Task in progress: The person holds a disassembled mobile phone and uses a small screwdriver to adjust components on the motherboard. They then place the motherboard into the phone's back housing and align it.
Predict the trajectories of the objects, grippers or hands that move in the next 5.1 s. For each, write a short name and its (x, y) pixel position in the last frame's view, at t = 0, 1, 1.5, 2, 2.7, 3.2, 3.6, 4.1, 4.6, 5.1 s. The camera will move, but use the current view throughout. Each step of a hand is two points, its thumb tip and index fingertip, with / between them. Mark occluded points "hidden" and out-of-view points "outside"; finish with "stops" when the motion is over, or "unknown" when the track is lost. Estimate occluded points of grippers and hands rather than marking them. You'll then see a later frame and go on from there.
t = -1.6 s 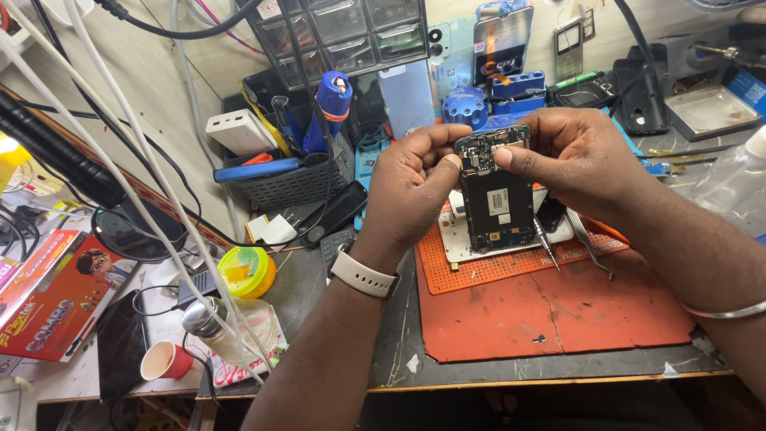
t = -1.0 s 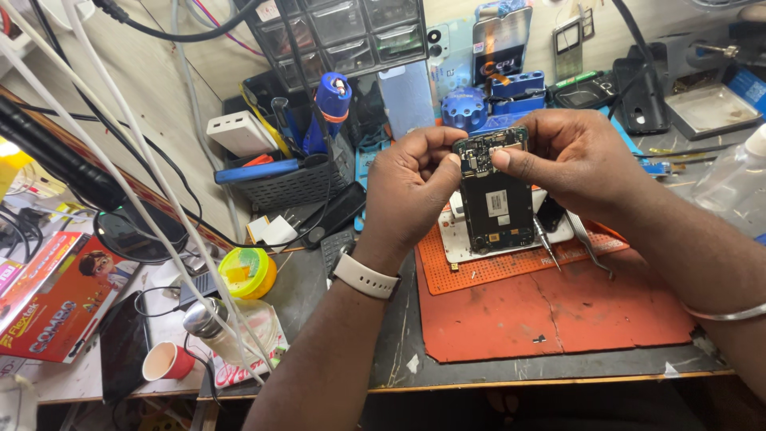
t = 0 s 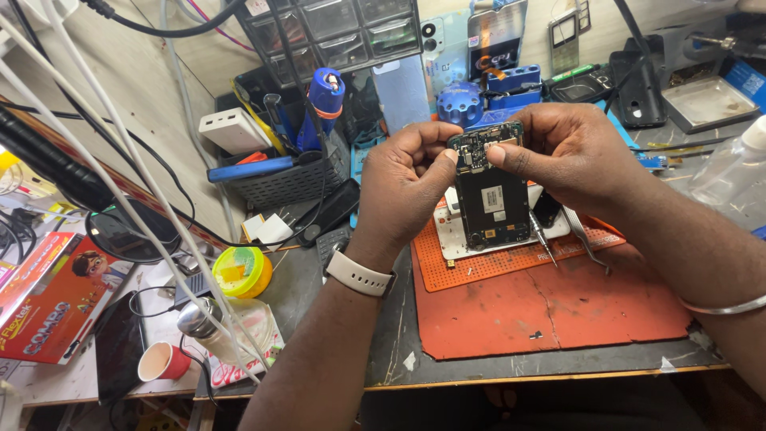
opened phone body with motherboard: (492, 188) (492, 190) (494, 183) (495, 184) (491, 180) (493, 184) (493, 183) (490, 183) (486, 179) (388, 149)
left hand: (456, 154)/(461, 136) (452, 152)/(460, 133) (454, 152)/(463, 127) (453, 152)/(468, 131) (461, 168)/(467, 125) (465, 164)/(465, 128) (460, 159)/(469, 132) (464, 152)/(464, 140) (454, 145)/(461, 138) (340, 126)/(346, 119)
right hand: (496, 157)/(489, 152) (492, 169)/(505, 158) (497, 154)/(495, 146) (501, 154)/(494, 147) (501, 151)/(496, 144) (497, 154)/(491, 145) (501, 154)/(493, 143) (496, 158)/(502, 155) (505, 144)/(502, 134) (468, 262)/(447, 249)

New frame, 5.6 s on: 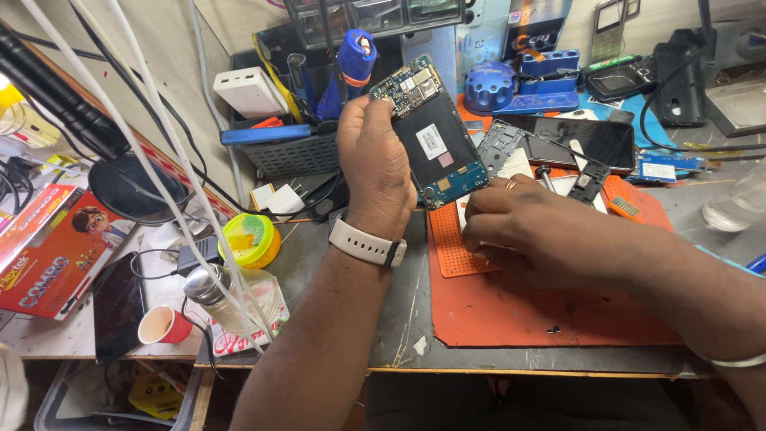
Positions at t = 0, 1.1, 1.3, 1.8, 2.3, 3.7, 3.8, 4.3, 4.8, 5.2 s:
opened phone body with motherboard: (429, 133) (484, 225) (484, 225) (486, 223) (448, 160) (489, 214) (493, 212) (481, 194) (489, 156) (496, 155)
black plastic phone housing frame: (543, 160) (543, 160) (543, 160) (543, 160) (543, 160) (562, 107) (548, 114) (535, 173) (561, 98) (533, 133)
left hand: (385, 99)/(393, 97) (496, 172)/(499, 171) (499, 168)/(501, 168) (505, 170)/(507, 162) (426, 107)/(427, 95) (494, 153)/(506, 150) (495, 149)/(509, 148) (471, 129)/(487, 125) (439, 118)/(439, 115) (457, 127)/(454, 100)
right hand: (492, 271)/(477, 252) (523, 172)/(517, 158) (519, 175)/(510, 161) (521, 167)/(513, 154) (557, 120)/(560, 110) (571, 99)/(569, 104) (563, 110)/(559, 114) (547, 129)/(533, 150) (585, 88)/(564, 97) (521, 164)/(546, 119)

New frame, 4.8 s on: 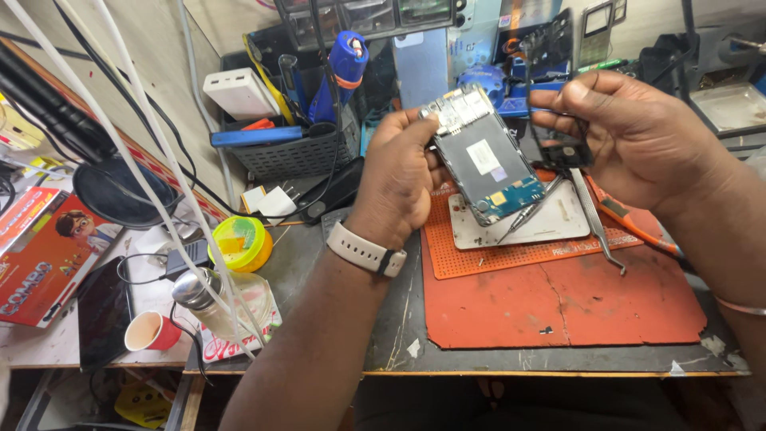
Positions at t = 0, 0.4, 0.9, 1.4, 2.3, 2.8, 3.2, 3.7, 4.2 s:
opened phone body with motherboard: (483, 153) (491, 153) (506, 160) (518, 181) (489, 119) (492, 119) (534, 179) (517, 195) (522, 197)
black plastic phone housing frame: (555, 93) (527, 129) (507, 157) (519, 179) (486, 115) (491, 115) (535, 177) (518, 193) (525, 194)
left hand: (433, 116)/(433, 112) (451, 124)/(447, 97) (465, 139)/(472, 111) (487, 136)/(501, 121) (466, 120)/(471, 135) (465, 122)/(471, 146) (512, 151)/(503, 170) (489, 141)/(490, 150) (489, 128)/(492, 149)
right hand: (579, 84)/(558, 93) (516, 161)/(540, 116) (487, 191)/(522, 123) (535, 125)/(524, 126) (509, 169)/(491, 160) (520, 163)/(504, 162) (552, 105)/(534, 122) (537, 119)/(521, 138) (545, 117)/(530, 142)

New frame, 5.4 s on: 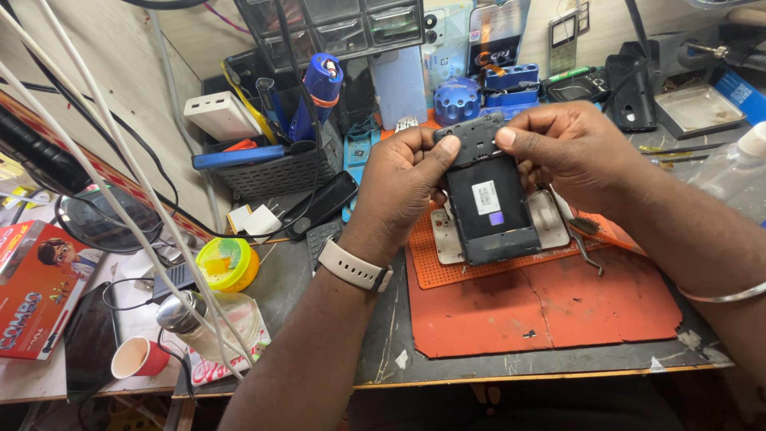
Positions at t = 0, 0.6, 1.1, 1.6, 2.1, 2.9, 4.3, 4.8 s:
opened phone body with motherboard: (486, 193) (440, 133) (452, 110) (463, 114) (449, 139) (479, 186) (490, 219) (468, 179)
black plastic phone housing frame: (486, 190) (438, 130) (451, 107) (462, 112) (448, 137) (479, 183) (490, 216) (468, 176)
left hand: (454, 140)/(459, 149) (401, 109)/(411, 134) (454, 143)/(455, 156) (470, 165)/(465, 146) (406, 110)/(436, 127) (451, 138)/(463, 159) (492, 168)/(473, 181) (441, 127)/(442, 158)
right hand: (509, 137)/(502, 153) (497, 168)/(490, 175) (503, 150)/(497, 156) (503, 148)/(498, 155) (493, 178)/(481, 178) (505, 139)/(495, 152) (501, 140)/(494, 148) (514, 119)/(498, 144)

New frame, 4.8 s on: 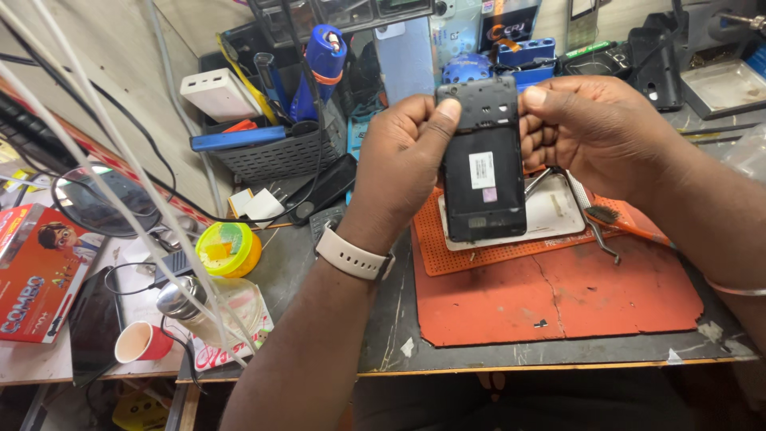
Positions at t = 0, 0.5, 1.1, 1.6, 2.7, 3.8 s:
opened phone body with motherboard: (482, 162) (473, 141) (449, 122) (478, 141) (508, 171) (411, 96)
black plastic phone housing frame: (482, 159) (473, 139) (448, 120) (478, 139) (508, 169) (411, 92)
small silver screwdriver: (536, 182) (536, 182) (536, 182) (536, 182) hidden (513, 203)
left hand: (453, 104)/(454, 139) (430, 94)/(445, 119) (397, 80)/(418, 101) (430, 96)/(451, 116) (479, 128)/(482, 152) (389, 102)/(401, 98)
right hand: (534, 95)/(516, 123) (523, 113)/(509, 141) (508, 160)/(517, 180) (520, 132)/(515, 152) (520, 126)/(503, 117) (515, 202)/(509, 178)

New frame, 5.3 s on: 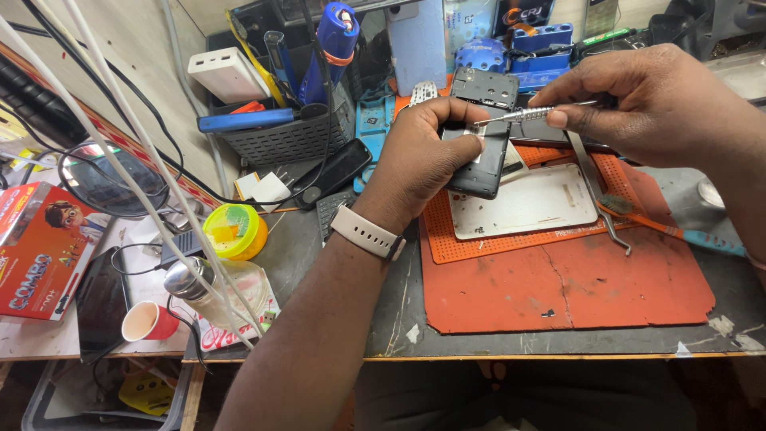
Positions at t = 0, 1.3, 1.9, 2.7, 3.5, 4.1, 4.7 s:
opened phone body with motherboard: (481, 134) (481, 135) (483, 136) (483, 135) (483, 136) (482, 136) (466, 131)
black plastic phone housing frame: (481, 132) (481, 133) (483, 134) (483, 133) (483, 134) (482, 133) (466, 128)
small silver screwdriver: (539, 113) (570, 74) (560, 81) (558, 80) (558, 80) (559, 80) (570, 78)
left hand: (480, 145)/(487, 123) (492, 141)/(482, 134) (495, 144)/(487, 137) (494, 143)/(486, 135) (495, 142)/(487, 136) (493, 140)/(485, 135) (469, 150)/(468, 117)
right hand: (554, 126)/(549, 107) (580, 80)/(570, 74) (571, 87)/(559, 81) (573, 82)/(557, 77) (572, 80)/(561, 78) (572, 80)/(561, 78) (570, 82)/(590, 41)

